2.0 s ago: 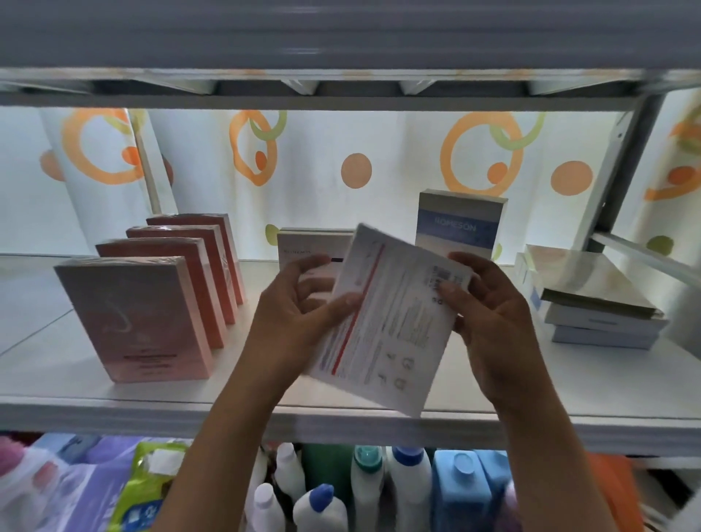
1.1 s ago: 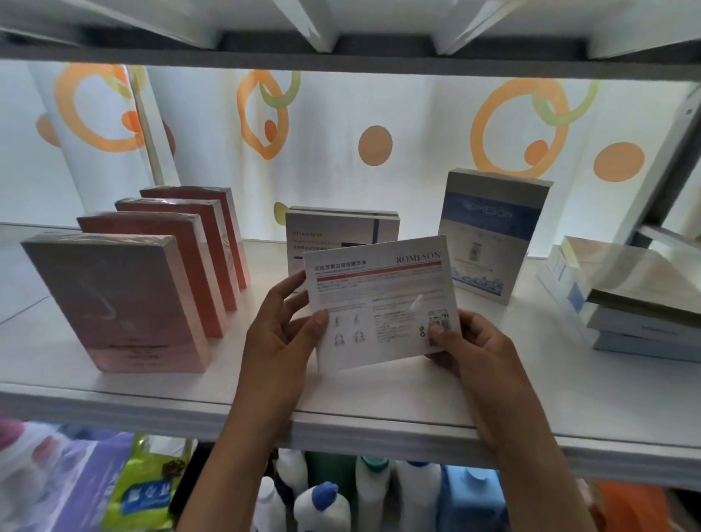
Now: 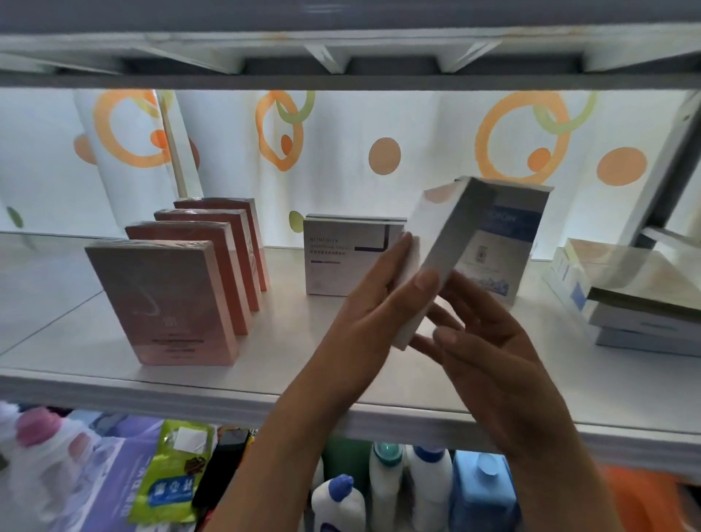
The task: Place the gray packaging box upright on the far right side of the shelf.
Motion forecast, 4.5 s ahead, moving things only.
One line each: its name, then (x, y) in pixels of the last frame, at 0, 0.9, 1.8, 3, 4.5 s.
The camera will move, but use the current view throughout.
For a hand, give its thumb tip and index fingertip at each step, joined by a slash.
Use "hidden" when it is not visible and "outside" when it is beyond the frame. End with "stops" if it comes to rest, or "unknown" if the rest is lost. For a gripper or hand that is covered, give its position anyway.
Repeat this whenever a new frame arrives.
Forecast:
white box with red and blue lines: (440, 247) (384, 297) (359, 271) (352, 272) (352, 272)
left hand: (440, 273)/(423, 223) (326, 297)/(339, 282) (319, 280)/(310, 256) (384, 347)/(370, 305) (601, 269)/(592, 289)
right hand: (444, 331)/(431, 269) (435, 327)/(441, 308) (402, 278)/(401, 281) (427, 343)/(432, 314) (689, 306)/(700, 295)

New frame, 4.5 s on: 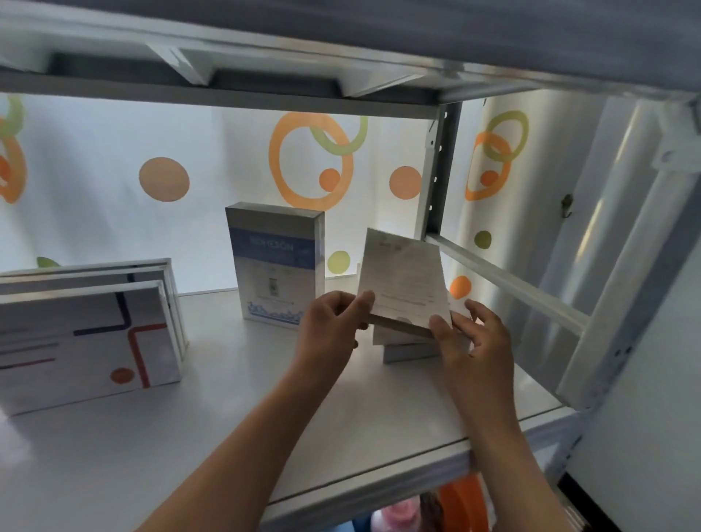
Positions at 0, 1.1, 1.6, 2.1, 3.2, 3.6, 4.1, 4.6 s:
pale gray Kangaroo Mommy box: (403, 282) (345, 327) (337, 322) (333, 336) (278, 360) (316, 338) (349, 351) (462, 347)
left hand: (369, 292)/(369, 311) (250, 266)/(263, 261) (236, 265)/(250, 245) (280, 330)/(278, 296) (284, 352)/(315, 335) (250, 332)/(296, 335) (296, 345)/(320, 341) (405, 344)/(416, 359)
right hand: (436, 316)/(448, 301) (395, 381)/(389, 359) (374, 383)/(371, 361) (349, 403)/(362, 381) (272, 473)/(311, 352) (280, 439)/(372, 323) (299, 436)/(392, 330) (394, 403)/(510, 313)

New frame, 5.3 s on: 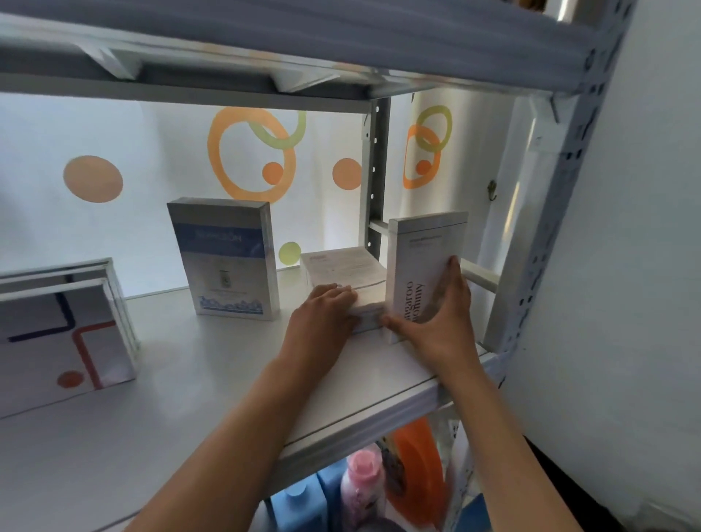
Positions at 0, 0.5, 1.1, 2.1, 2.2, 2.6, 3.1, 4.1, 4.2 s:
white and blue Romeson box: (348, 276) (337, 279) (330, 301) (310, 343) (309, 344) (305, 332) (305, 328) (284, 330) (286, 328)
left hand: (357, 317)/(355, 295) (346, 326)/(342, 286) (316, 366)/(324, 335) (288, 399)/(283, 369) (282, 394)/(280, 363) (274, 385)/(266, 335) (271, 373)/(261, 320) (236, 348)/(223, 315) (237, 356)/(224, 333)
right hand: (381, 314)/(457, 252) (382, 313)/(449, 262) (386, 309)/(445, 267) (388, 304)/(442, 273) (388, 304)/(441, 273) (392, 301)/(444, 272) (395, 306)/(452, 277) (324, 326)/(323, 296) (325, 325)/(323, 298)

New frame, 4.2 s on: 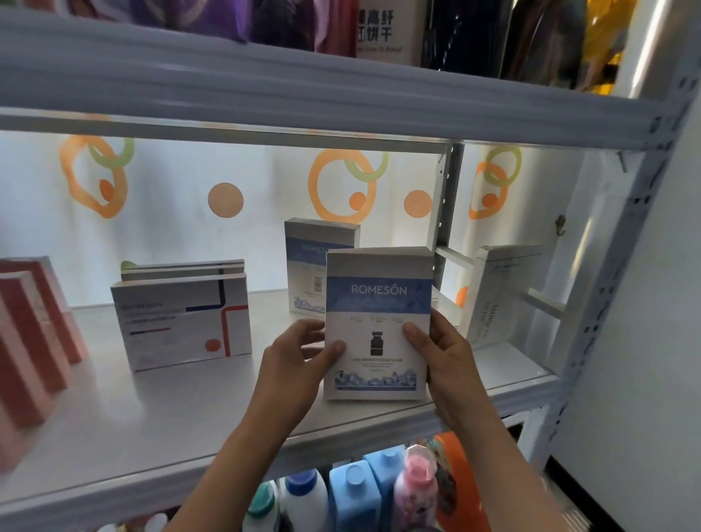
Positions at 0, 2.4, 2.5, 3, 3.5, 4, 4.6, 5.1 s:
white and blue Romeson box: (378, 324) hidden (364, 312) (328, 287) (320, 285) stops
gray and gold face mask box: (446, 307) (446, 307) (446, 307) (446, 307) (446, 307) (446, 307) (399, 318) (399, 334)

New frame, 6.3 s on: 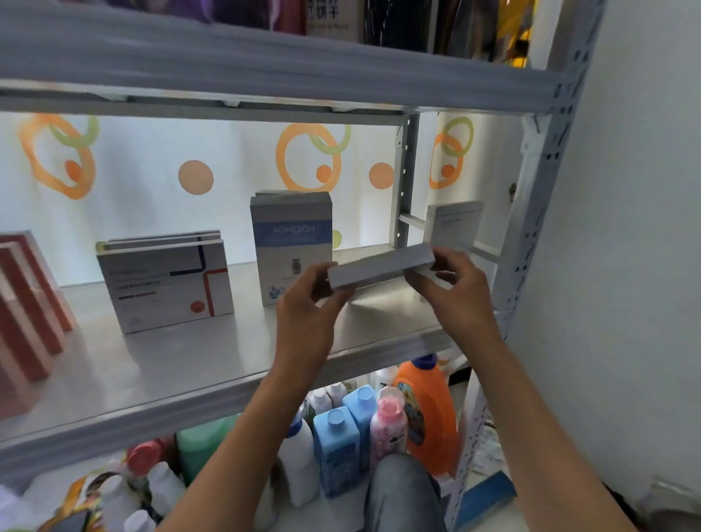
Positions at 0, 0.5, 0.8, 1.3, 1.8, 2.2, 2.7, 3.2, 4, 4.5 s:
gray and gold face mask box: (381, 267) (381, 268) (373, 263) (368, 266) (387, 243) (396, 250) (374, 253) (368, 257) (402, 225) (463, 234)
left hand: (352, 290)/(344, 266) (329, 235)/(330, 225) (341, 283)/(348, 282) (338, 286)/(351, 288) (387, 299)/(389, 267) (368, 293)/(362, 275) (348, 296)/(339, 275) (347, 297)/(338, 276) (417, 249)/(396, 233) (448, 277)/(432, 265)
right hand: (409, 269)/(423, 247) (406, 260)/(395, 257) (400, 262)/(393, 260) (395, 277)/(419, 271) (421, 271)/(392, 263) (429, 275)/(412, 264) (403, 282)/(394, 272) (401, 284)/(393, 274) (431, 265)/(398, 253) (447, 287)/(468, 254)

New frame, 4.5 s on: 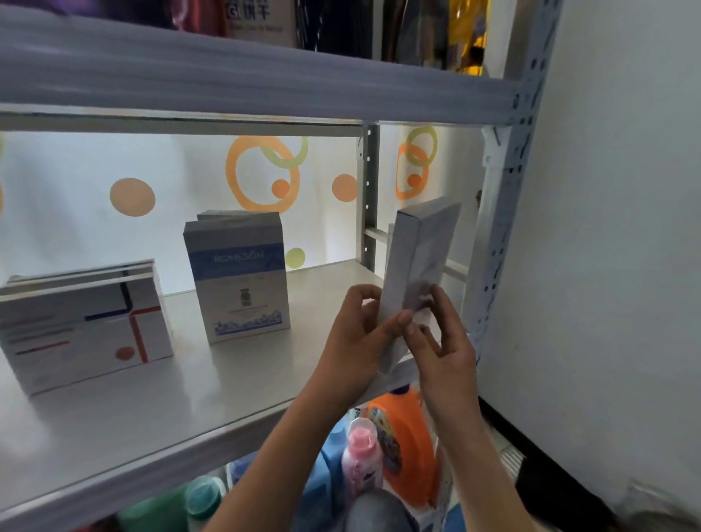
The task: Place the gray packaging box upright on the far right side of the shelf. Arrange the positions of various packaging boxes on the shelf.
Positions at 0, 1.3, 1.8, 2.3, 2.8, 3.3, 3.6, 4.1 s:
gray and gold face mask box: (416, 274) (435, 270) (424, 273) (369, 293) hidden hidden hidden hidden
left hand: (409, 313)/(392, 295) (406, 296)/(395, 288) (362, 304)/(360, 289) (40, 308)/(47, 288) outside outside outside outside
right hand: (409, 323)/(431, 281) (416, 313)/(435, 292) (392, 311)/(404, 292) (99, 329)/(91, 311) outside outside outside outside

